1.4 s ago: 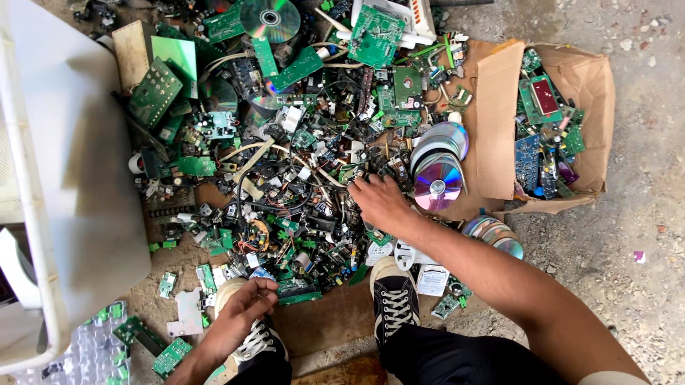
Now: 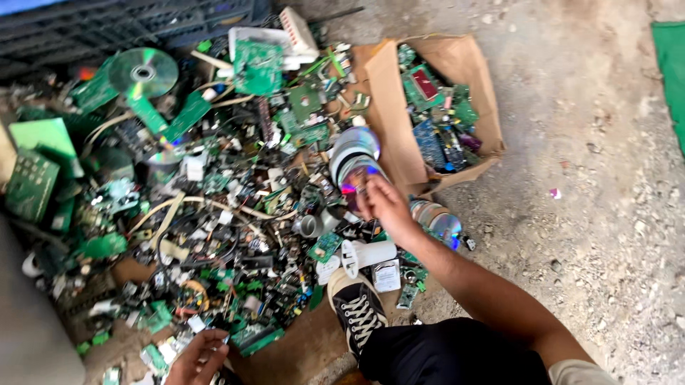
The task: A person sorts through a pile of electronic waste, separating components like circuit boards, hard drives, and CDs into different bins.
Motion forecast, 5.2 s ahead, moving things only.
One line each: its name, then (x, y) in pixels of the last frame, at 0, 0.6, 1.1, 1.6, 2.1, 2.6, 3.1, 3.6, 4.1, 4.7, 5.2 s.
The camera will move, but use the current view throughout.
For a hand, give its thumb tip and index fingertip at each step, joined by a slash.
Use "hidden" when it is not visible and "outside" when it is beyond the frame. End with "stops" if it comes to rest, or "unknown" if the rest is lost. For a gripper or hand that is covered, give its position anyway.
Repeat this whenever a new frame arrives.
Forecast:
black plastic bracket: hidden hidden hidden (257, 263) (254, 266) (255, 312) (10, 315) outside outside stops
left hand: (224, 341)/(227, 338) (207, 318)/(195, 298) (205, 332)/(193, 302) (205, 346)/(197, 318) (206, 348)/(186, 315) (236, 356)/(231, 339) outside outside outside/(69, 370) outside outside
right hand: (370, 185)/(354, 186) (478, 135)/(467, 126) (407, 162)/(399, 157) (270, 278)/(260, 253) (271, 268)/(282, 281) (273, 291)/(277, 321) (303, 272)/(294, 289) (323, 235)/(317, 249) (305, 274)/(302, 285) (311, 297)/(304, 306) (308, 296)/(301, 306)

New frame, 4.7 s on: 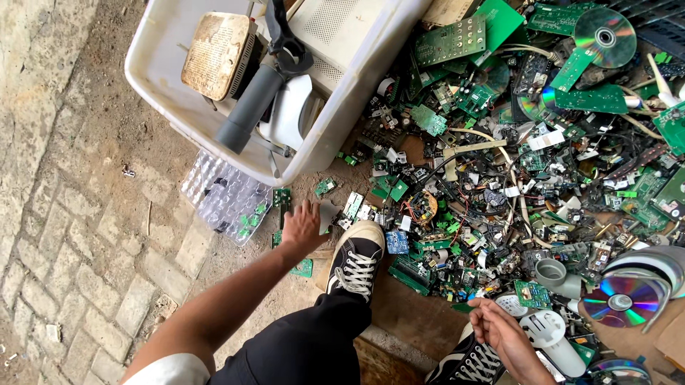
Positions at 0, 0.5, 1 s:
green circuit board with grey back: (326, 215) (337, 204) (412, 240)
left hand: (336, 234)/(317, 203) (339, 224)/(328, 203) (396, 228)/(409, 259)

